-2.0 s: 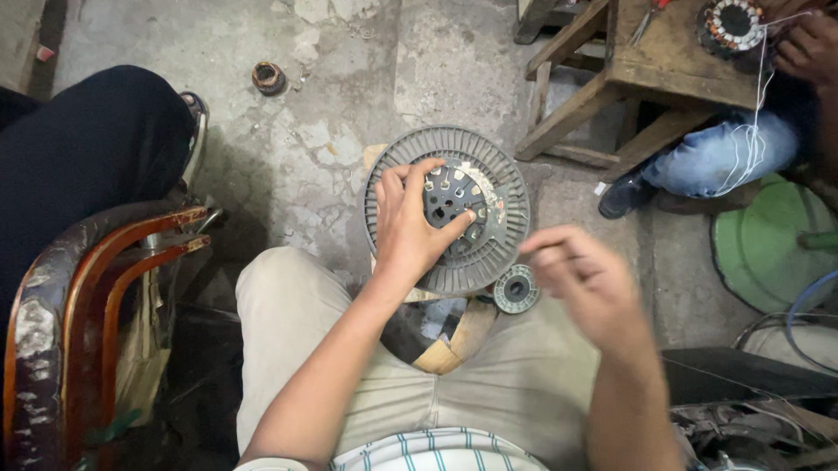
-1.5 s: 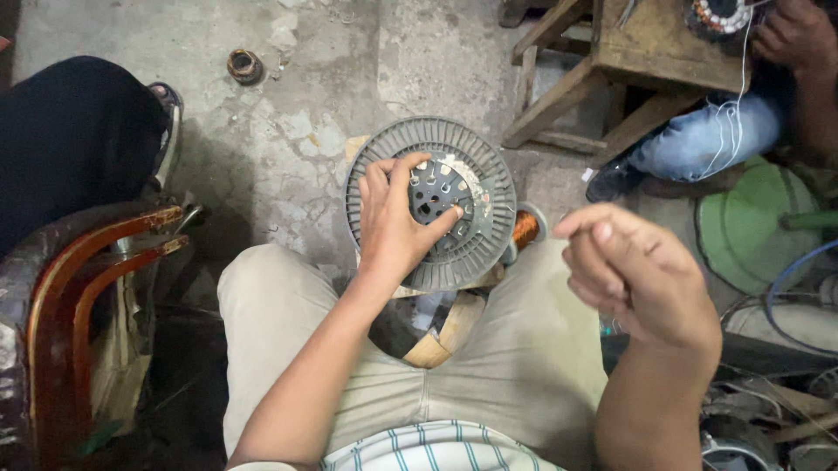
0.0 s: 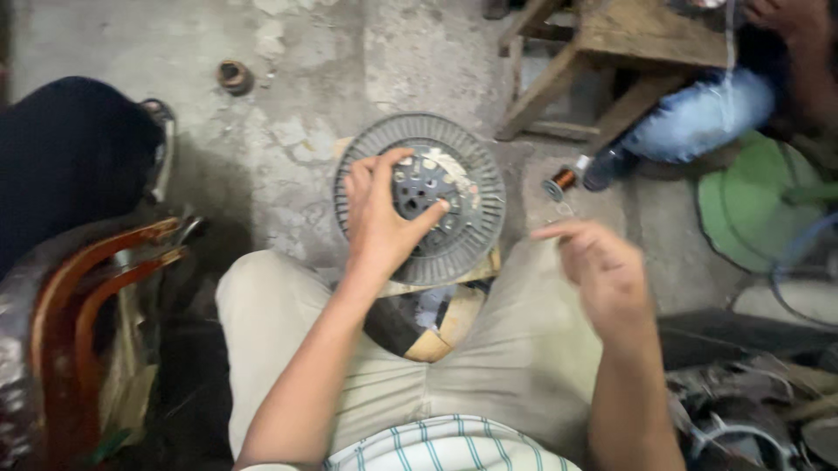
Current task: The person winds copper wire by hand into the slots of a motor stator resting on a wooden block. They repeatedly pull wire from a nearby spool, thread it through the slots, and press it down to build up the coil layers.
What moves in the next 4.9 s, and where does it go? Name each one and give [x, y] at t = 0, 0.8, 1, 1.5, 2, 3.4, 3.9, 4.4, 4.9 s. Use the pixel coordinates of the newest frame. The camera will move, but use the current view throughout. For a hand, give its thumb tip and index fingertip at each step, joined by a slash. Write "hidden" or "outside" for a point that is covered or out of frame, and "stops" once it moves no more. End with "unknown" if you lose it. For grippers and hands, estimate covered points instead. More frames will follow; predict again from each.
thin copper wire strand: [530, 235] [469, 194] [471, 190] [460, 217] [459, 219] [448, 208] [469, 194] [458, 220] [449, 227]
spool of copper wire: [562, 181] [583, 263] stops
left hand: [442, 210]/[406, 154] [437, 214]/[405, 159] [438, 215]/[405, 159] [438, 215]/[403, 159] [439, 216]/[406, 158] [446, 227]/[409, 161] [442, 218]/[411, 161] stops
right hand: [582, 238]/[543, 235] [482, 194]/[478, 190] [477, 190]/[476, 185] [466, 225]/[467, 213] [469, 222]/[465, 212] [461, 206]/[450, 207] [478, 193]/[482, 183] [465, 229]/[465, 215] [461, 235]/[460, 223]

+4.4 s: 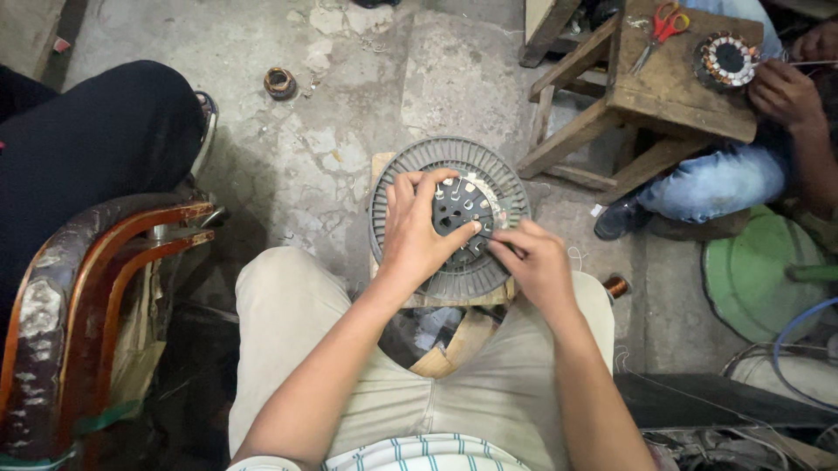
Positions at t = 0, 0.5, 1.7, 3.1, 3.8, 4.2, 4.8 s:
thin copper wire strand: [488, 237] [482, 242] [467, 252] [471, 262] [491, 262] [506, 249] [520, 246]
right hand: [494, 247]/[496, 233] [493, 251]/[493, 239] [475, 266]/[473, 250] [483, 273]/[480, 262] [495, 266]/[499, 258] [508, 257]/[516, 252] [523, 251]/[529, 249]

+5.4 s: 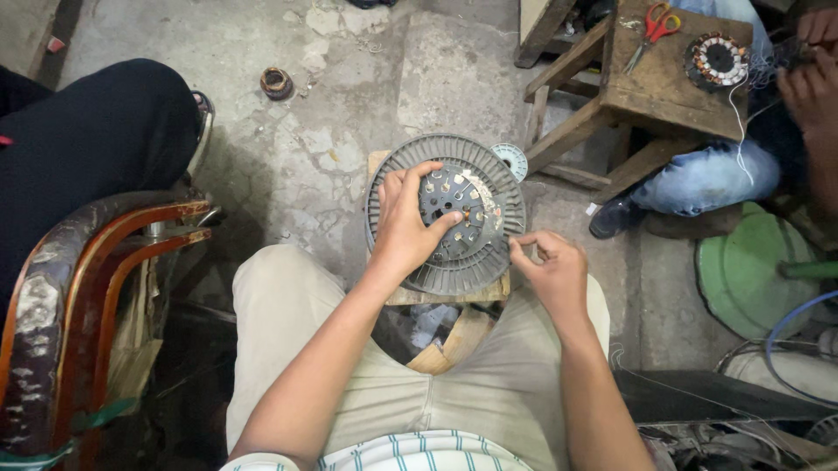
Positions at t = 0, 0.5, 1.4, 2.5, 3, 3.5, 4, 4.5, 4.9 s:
thin copper wire strand: [509, 239] [502, 252] [469, 223] [469, 190] [479, 198] [476, 196] [473, 197] [488, 196] [489, 225]
left hand: [459, 220]/[436, 164] [463, 220]/[434, 166] [464, 218]/[433, 165] [472, 219]/[450, 172] stops
right hand: [514, 245]/[520, 240] [504, 259]/[510, 254] [482, 230]/[479, 219] [475, 195]/[473, 188] [482, 206]/[484, 195] [484, 204]/[483, 195] [480, 205]/[480, 193] [493, 200]/[494, 194] [483, 232]/[482, 217]

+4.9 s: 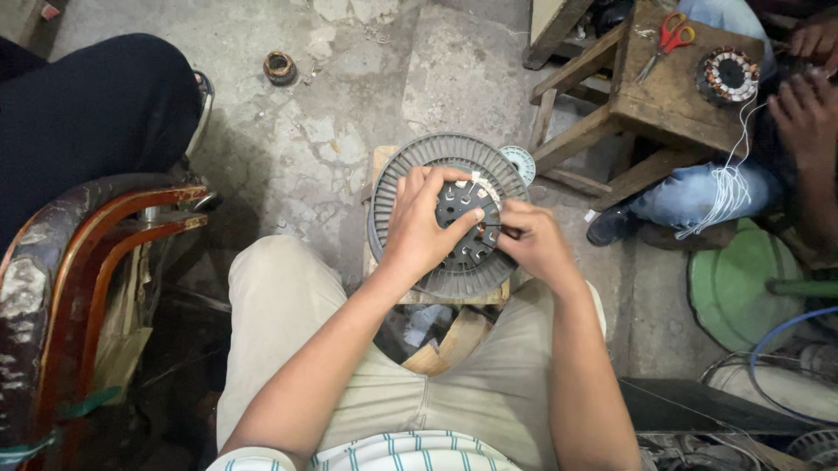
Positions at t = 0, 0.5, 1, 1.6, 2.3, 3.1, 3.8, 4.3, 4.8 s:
thin copper wire strand: [498, 228] [503, 224] [471, 233] [482, 219] [504, 210] [500, 211] [503, 233] [504, 230] [472, 236]
right hand: [491, 235]/[491, 220] [509, 230]/[509, 217] [480, 242]/[481, 231] [494, 227]/[490, 218] [513, 216]/[517, 206] [500, 222]/[499, 208] [509, 239]/[509, 227] [509, 236]/[510, 226] [482, 243]/[480, 231]

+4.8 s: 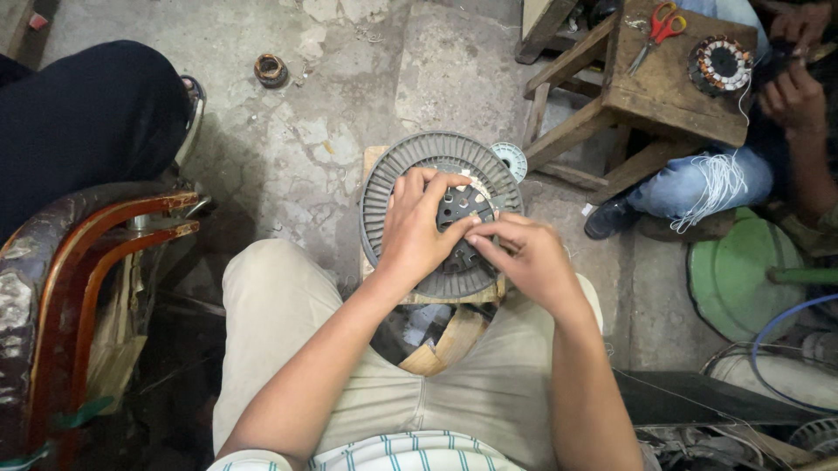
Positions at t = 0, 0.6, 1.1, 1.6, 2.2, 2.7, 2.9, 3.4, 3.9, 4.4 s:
thin copper wire strand: [466, 235] [477, 231] [479, 214] [494, 210] [494, 221] [497, 231] [496, 233] [477, 230] [478, 214] [496, 210]
right hand: [475, 243]/[474, 230] [489, 237]/[482, 233] [490, 221]/[484, 213] [503, 215]/[503, 205] [493, 232]/[491, 221] [507, 242]/[504, 229] [504, 240]/[503, 230] [487, 242]/[481, 230] [491, 219]/[486, 207] [502, 215]/[501, 211]

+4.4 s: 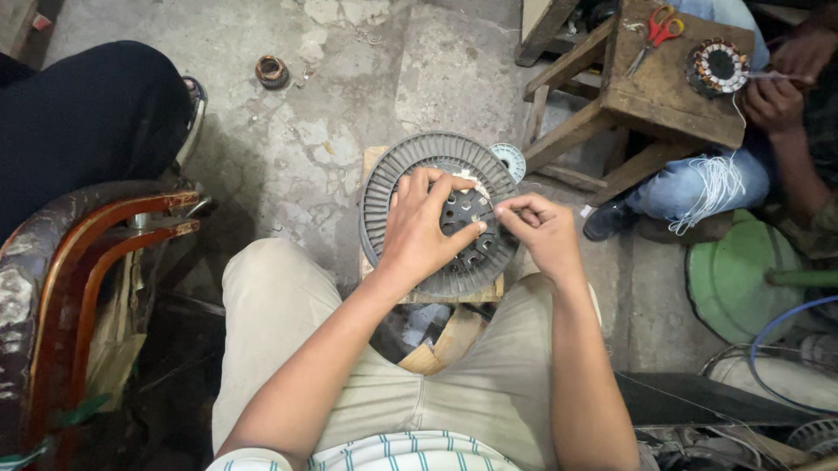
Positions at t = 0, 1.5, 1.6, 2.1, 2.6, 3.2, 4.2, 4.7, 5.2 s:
thin copper wire strand: [495, 209] [481, 223] [487, 215] [488, 204] [492, 213] [498, 234] [487, 211] [491, 207] [491, 240]
right hand: [501, 214]/[500, 210] [488, 232]/[483, 221] [495, 220]/[490, 210] [494, 211]/[497, 200] [495, 224]/[495, 217] [509, 240]/[505, 228] [494, 217]/[494, 206] [500, 214]/[501, 204] [500, 246]/[495, 235]

